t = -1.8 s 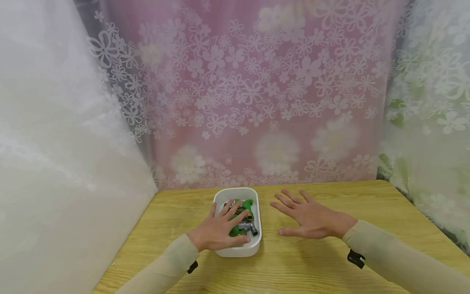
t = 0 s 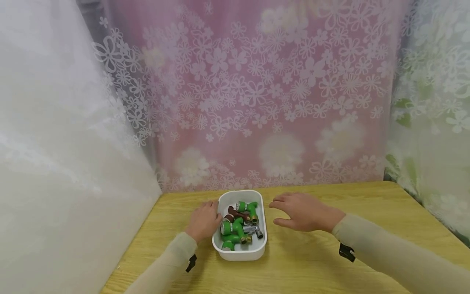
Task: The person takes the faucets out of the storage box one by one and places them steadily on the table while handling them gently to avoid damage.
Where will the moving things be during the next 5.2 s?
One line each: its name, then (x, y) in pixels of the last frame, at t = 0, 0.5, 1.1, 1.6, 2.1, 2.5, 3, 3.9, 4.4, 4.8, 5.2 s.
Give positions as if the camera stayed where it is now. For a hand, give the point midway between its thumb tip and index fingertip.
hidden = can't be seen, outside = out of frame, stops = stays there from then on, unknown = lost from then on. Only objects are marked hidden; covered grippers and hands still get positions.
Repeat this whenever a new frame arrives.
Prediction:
green faucet: (249, 208) (249, 208) (249, 208) (247, 210) (247, 210) (246, 210) (245, 208) (261, 207) (278, 211) (282, 216) (279, 220)
right hand: (276, 213) (260, 209) (247, 204) (244, 204) (244, 206) (245, 208) (243, 205) (256, 206) (272, 209) (277, 215) (275, 217)

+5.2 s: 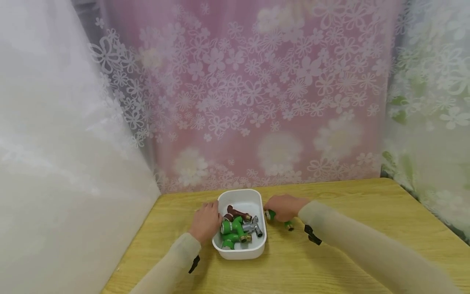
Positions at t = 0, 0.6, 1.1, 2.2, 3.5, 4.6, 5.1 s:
right hand: (274, 215) (274, 215) (277, 217) (275, 206) (240, 220) (238, 228) (237, 228)

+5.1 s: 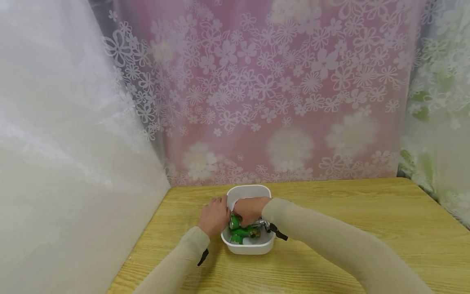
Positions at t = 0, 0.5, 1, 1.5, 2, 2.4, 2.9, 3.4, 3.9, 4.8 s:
green faucet: (241, 224) (243, 220) (256, 212) (271, 204) (287, 202) (299, 203) (304, 206) (306, 209) (305, 210) (307, 206)
right hand: (246, 224) (248, 222) (258, 213) (275, 206) (289, 203) (300, 204) (305, 207) (307, 210) (304, 209) (276, 201)

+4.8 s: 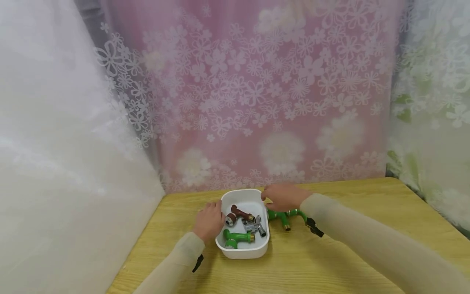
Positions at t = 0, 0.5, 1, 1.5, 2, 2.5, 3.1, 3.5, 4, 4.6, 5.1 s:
brown faucet: (239, 214) (239, 214) (239, 214) (235, 213) (235, 214) (234, 215) (234, 215) (235, 215) (238, 210) (244, 208) (254, 203)
right hand: (269, 204) (251, 200) (243, 202) (240, 213) (242, 217) (243, 215) (241, 216) (241, 215) (242, 211) (247, 209) (257, 204)

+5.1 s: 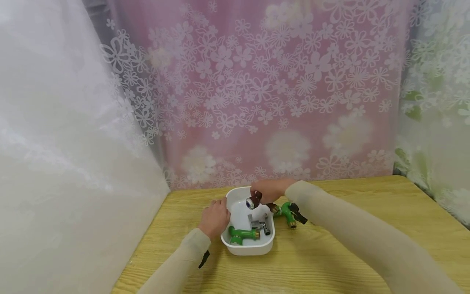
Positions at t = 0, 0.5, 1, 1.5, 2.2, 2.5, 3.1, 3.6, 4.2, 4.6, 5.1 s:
brown faucet: (260, 201) (275, 199) (291, 200) (305, 200) (323, 202) (325, 205) stops
right hand: (263, 202) (278, 201) (294, 200) (308, 201) (324, 202) (327, 203) (327, 204) (325, 204) (315, 208) (315, 208) (319, 207)

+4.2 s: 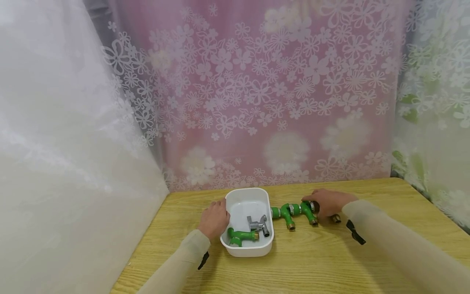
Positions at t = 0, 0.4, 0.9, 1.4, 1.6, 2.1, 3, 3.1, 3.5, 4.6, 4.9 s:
right hand: (314, 209) (314, 210) (318, 208) (305, 203) (294, 204) (270, 206) (253, 219) (252, 220) (252, 225) (256, 228) (255, 228)

